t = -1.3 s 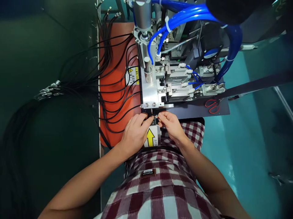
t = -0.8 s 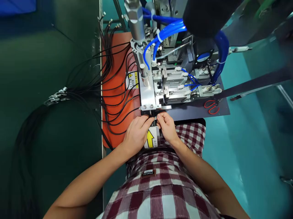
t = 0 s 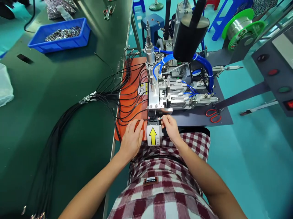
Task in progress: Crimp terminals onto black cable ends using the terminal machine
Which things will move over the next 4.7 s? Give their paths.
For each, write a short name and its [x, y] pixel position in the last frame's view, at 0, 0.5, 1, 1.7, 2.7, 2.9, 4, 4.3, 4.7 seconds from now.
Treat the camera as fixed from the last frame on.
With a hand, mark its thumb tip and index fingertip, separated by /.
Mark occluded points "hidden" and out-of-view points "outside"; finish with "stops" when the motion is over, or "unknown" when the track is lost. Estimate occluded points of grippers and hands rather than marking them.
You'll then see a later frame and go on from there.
black cable: [122, 124] [122, 111] [124, 117] stops
black cable: [117, 130] [117, 130] [119, 127] [116, 126] [118, 123] stops
left hand: [142, 130]/[143, 120] [140, 113]/[144, 107] [123, 149]/[130, 151] [146, 133]/[152, 129] [160, 124]/[164, 119] [160, 123]/[163, 119] [161, 126]/[161, 128] [161, 127]/[161, 128] [164, 132]/[164, 133]
right hand: [164, 115]/[162, 120] [176, 123]/[173, 125] [180, 124]/[178, 127] [165, 134]/[165, 125] [168, 124]/[167, 124] [162, 126]/[163, 126] [164, 126]/[164, 128] [164, 125]/[165, 129] [165, 126]/[166, 131]

